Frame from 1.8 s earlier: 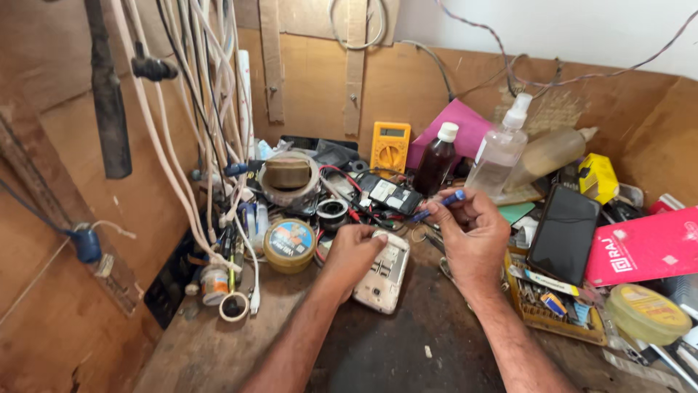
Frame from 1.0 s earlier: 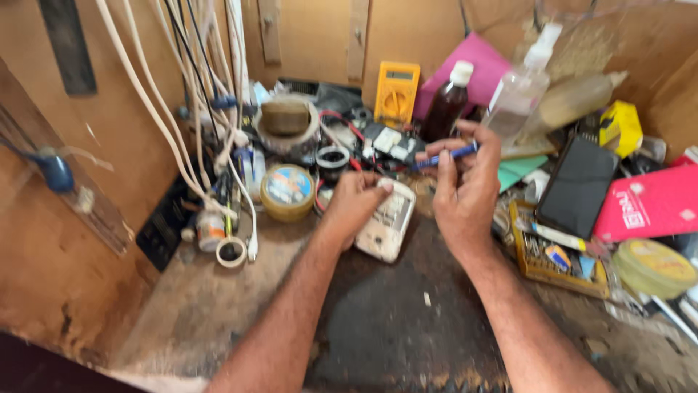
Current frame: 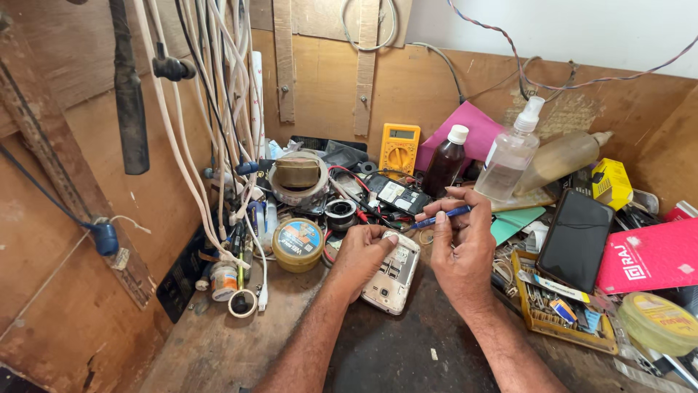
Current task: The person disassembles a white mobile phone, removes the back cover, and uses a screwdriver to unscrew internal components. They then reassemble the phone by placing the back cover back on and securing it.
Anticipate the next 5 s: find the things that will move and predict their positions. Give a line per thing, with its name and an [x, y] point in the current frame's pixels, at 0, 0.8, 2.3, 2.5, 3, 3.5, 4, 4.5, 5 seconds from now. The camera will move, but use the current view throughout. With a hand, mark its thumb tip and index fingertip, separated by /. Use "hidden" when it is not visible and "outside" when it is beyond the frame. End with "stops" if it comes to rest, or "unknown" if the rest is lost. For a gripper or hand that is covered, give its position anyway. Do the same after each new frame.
blue screwdriver: [438, 218] [433, 220] [426, 212] [424, 208] stops
right hand: [438, 215]/[448, 192] [434, 218]/[442, 195] [412, 216]/[426, 196] [403, 210]/[427, 197] [408, 212]/[425, 191] [408, 211]/[424, 192] [403, 206]/[427, 191] [399, 206]/[421, 187] [402, 211]/[421, 192]

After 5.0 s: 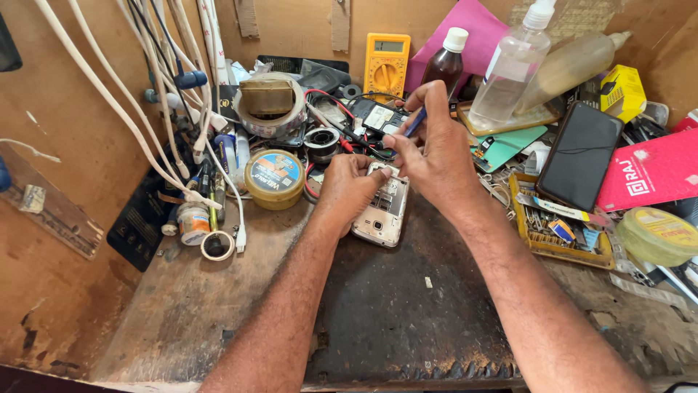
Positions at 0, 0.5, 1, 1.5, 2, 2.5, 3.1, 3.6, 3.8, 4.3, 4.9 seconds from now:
white mobile phone: [383, 206] [383, 206] [383, 207] [382, 207] [382, 206] [386, 209] [376, 163] [386, 168] [397, 166] [458, 167] [448, 191]
blue screwdriver: [413, 126] [409, 126] [414, 130] [415, 129] [408, 128] [418, 130] [407, 147] [417, 151] [422, 151] [489, 143] [477, 186]
left hand: [391, 171]/[387, 169] [391, 172]/[385, 169] [389, 172]/[384, 170] [389, 172]/[385, 172] [387, 173]/[382, 176] [385, 174]/[377, 179] [354, 151]/[353, 134] [368, 154]/[371, 134] [375, 150]/[373, 135] [394, 153]/[382, 140] [398, 157]/[392, 152]
right hand: [391, 136]/[413, 110] [390, 133]/[415, 110] [395, 134]/[422, 117] [391, 132]/[419, 114] [388, 134]/[414, 114] [394, 136]/[424, 117] [361, 184]/[397, 154] [379, 198]/[407, 161] [389, 194]/[416, 170] [446, 180]/[488, 145] [465, 162]/[480, 152]

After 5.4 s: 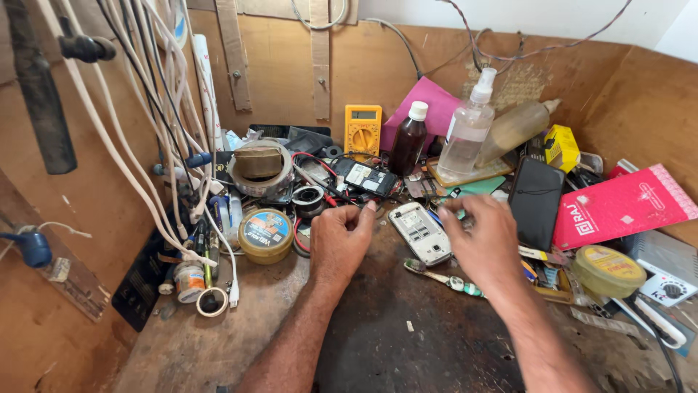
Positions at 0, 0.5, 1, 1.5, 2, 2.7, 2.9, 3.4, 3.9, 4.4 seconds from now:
white mobile phone: [421, 233] [421, 233] [422, 235] [395, 227] [400, 235] stops
blue screwdriver: [437, 217] [437, 217] [437, 217] [437, 217] [437, 217] [437, 217] [437, 217] [437, 217] [437, 217] [462, 207]
green and white toothbrush: [447, 279] [456, 260] [465, 243] hidden hidden [434, 256] [413, 258] [388, 217] [366, 246] [372, 248]
black and blue handled tool: [450, 245] [450, 245] [450, 245] [450, 245] [450, 245] [420, 247] [371, 244] [385, 231] [350, 232] [347, 228]
left hand: [372, 204]/[358, 230] [376, 213]/[363, 239] [436, 257]/[438, 232] [413, 259]/[417, 242] [394, 204]/[405, 196] [429, 239]/[440, 246] [388, 236]/[403, 239] [389, 231]/[376, 224] [370, 234]/[367, 232] [373, 238]/[369, 223]
right hand: [443, 215]/[451, 209] [489, 247]/[493, 247] [449, 270]/[469, 246] [452, 265]/[473, 253] [447, 275]/[466, 274] [437, 270]/[430, 247] [420, 275]/[413, 256] [465, 234]/[469, 230] [449, 252]/[460, 243] [464, 236]/[477, 227]

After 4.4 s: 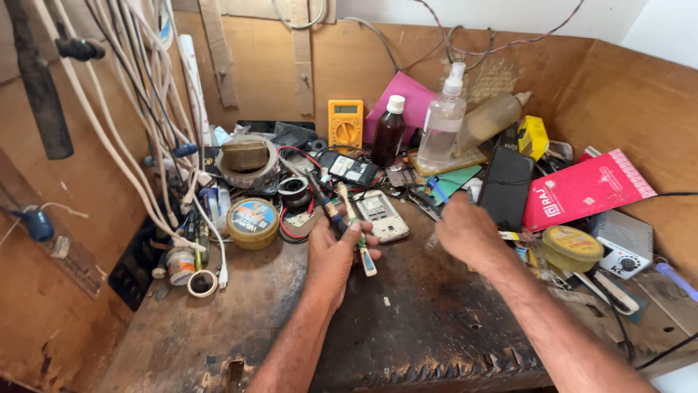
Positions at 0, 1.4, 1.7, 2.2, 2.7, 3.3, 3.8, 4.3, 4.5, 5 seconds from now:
blue screwdriver: [440, 191] [336, 208] [328, 208] [328, 211] [327, 213] [320, 222] [346, 201] [256, 236] [187, 275] hidden
green and white toothbrush: [358, 231] [331, 201] [332, 193] [335, 196] [334, 198] [313, 192] [360, 188] [277, 219] [203, 250] hidden
black and blue handled tool: [329, 207] [320, 206] [322, 206] [324, 210] [324, 211] [304, 205] [345, 196] [235, 231] [179, 249] hidden
metal tweezers: [423, 203] [423, 203] [423, 207] [442, 186] [426, 179] [346, 235] hidden hidden hidden hidden
left hand: [358, 221]/[355, 209] [354, 203]/[350, 215] [352, 201]/[350, 216] [353, 203]/[351, 218] [353, 203]/[352, 219] [329, 196]/[332, 209] [370, 203]/[349, 202] [291, 240]/[258, 237] [207, 280]/[169, 289] [173, 255]/[165, 241]
right hand: [445, 220]/[458, 212] [432, 220]/[446, 216] [441, 222]/[443, 216] [449, 191]/[446, 190] [443, 189]/[448, 181] [382, 221]/[383, 222] [400, 213]/[397, 221] [390, 216]/[394, 223] [385, 219]/[389, 225] [383, 225]/[388, 232]

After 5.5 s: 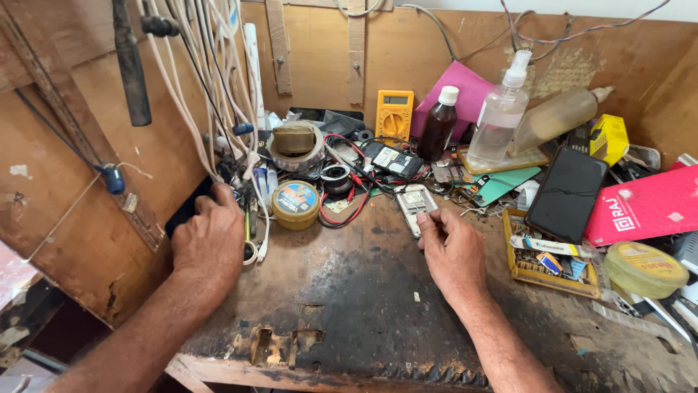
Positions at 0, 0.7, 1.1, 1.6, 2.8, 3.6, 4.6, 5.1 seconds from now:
black and white solder wire spool: [335, 178] [335, 178] [335, 178] [335, 178] [347, 178] hidden [355, 148] [355, 148]
left hand: [225, 220]/[211, 195] [265, 218]/[234, 201] [227, 217]/[236, 191] [231, 263]/[237, 212] [335, 196]/[340, 161] [347, 166]/[343, 146] [410, 179]/[403, 141] [445, 231]/[423, 187]
right hand: [421, 217]/[425, 227] [425, 214]/[429, 223] [427, 215]/[432, 224] [427, 217]/[430, 224] [458, 204]/[463, 206] [452, 205]/[456, 207] [455, 202]/[459, 203] [479, 204]/[491, 200]

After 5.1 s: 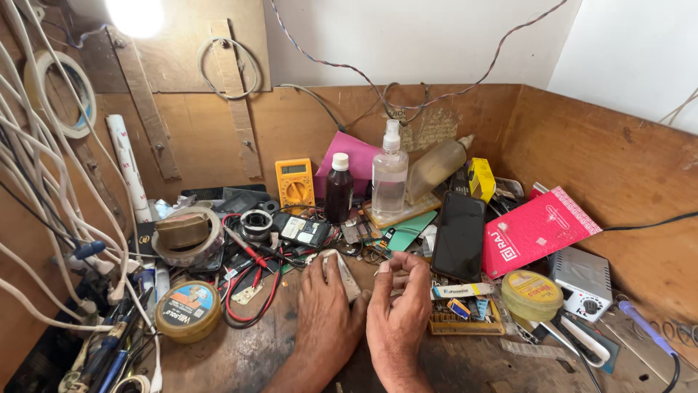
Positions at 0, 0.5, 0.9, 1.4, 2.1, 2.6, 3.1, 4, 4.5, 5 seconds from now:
green-backed phone display panel: [407, 231] [407, 231] [407, 231] [407, 231] [407, 231] [407, 229] [404, 226] [383, 286] [379, 303] [379, 303]
left hand: [361, 296]/[330, 254] [363, 262]/[354, 243] [381, 234]/[386, 226] [373, 212]/[374, 208] [385, 257]/[382, 245] [385, 228]/[365, 207] [384, 222]/[366, 219] [370, 239]/[362, 235] [343, 232]/[345, 221] [334, 248]/[340, 224]
right hand: [384, 266]/[394, 259] [388, 264]/[399, 257] [391, 261]/[402, 255] [383, 261]/[395, 252] [384, 262]/[396, 255] [398, 244]/[403, 253] [390, 238]/[395, 238] [400, 286]/[403, 303] [388, 242]/[400, 248] [375, 240]/[372, 236]

